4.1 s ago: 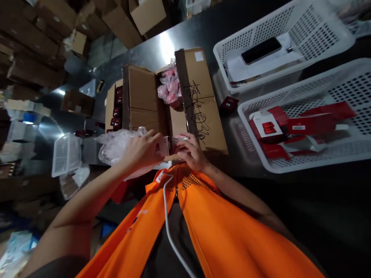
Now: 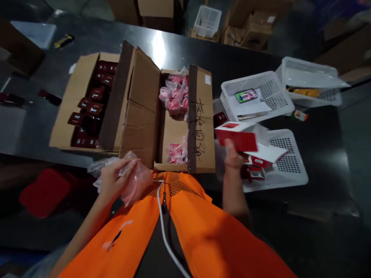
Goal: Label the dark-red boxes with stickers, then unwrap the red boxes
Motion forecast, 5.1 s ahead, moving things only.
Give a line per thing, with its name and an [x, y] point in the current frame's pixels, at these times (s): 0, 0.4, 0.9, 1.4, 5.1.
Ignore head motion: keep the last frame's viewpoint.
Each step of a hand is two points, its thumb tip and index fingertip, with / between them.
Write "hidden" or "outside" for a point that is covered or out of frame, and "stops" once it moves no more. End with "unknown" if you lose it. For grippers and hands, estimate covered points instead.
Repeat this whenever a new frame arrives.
bunch of clear plastic bags: [122, 176] [144, 182] [107, 175] [115, 151] hidden
red and white carton: [176, 153] [176, 153] [167, 145] [170, 151] hidden
left hand: [136, 163]/[137, 161] [154, 188]/[162, 178] [139, 168]/[134, 159] [168, 160]/[160, 143] unknown

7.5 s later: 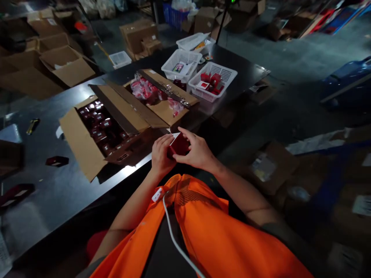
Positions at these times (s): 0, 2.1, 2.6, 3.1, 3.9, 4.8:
red and white carton: [179, 145] hidden [194, 75] [157, 106] [225, 55] hidden
dark-red box: hidden hidden [189, 90] [177, 72] [179, 77] [179, 77]

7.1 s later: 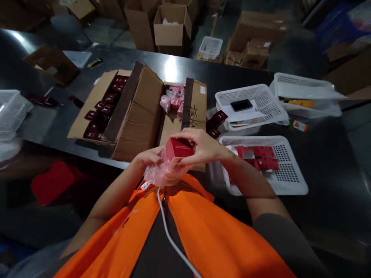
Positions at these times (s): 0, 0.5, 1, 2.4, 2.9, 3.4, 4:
red and white carton: [179, 149] [167, 149] [177, 153] [222, 152] [260, 159] [201, 148] [153, 140]
dark-red box: hidden hidden hidden hidden hidden [286, 166] [222, 117]
clear plastic bag: [164, 171] hidden hidden [175, 119] [180, 117] hidden hidden
left hand: [163, 153]/[171, 135] [168, 155]/[166, 139] [173, 161]/[174, 145] [195, 140]/[201, 137] [204, 137]/[207, 139] unknown
right hand: [176, 161]/[169, 137] [171, 145]/[171, 135] [187, 153]/[180, 137] [199, 140]/[189, 140] unknown

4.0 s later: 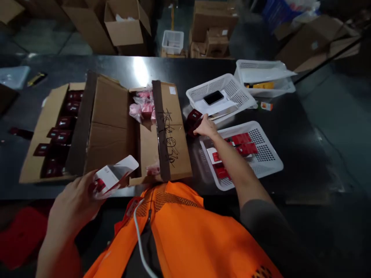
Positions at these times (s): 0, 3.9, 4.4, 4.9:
red and white carton: [113, 176] [246, 158] stops
red carton in clear plastic bag: [153, 170] [175, 163] [171, 174] [175, 174]
left hand: [106, 186]/[102, 174] [154, 171]/[159, 147] [166, 194]/[164, 149] [178, 194]/[172, 167]

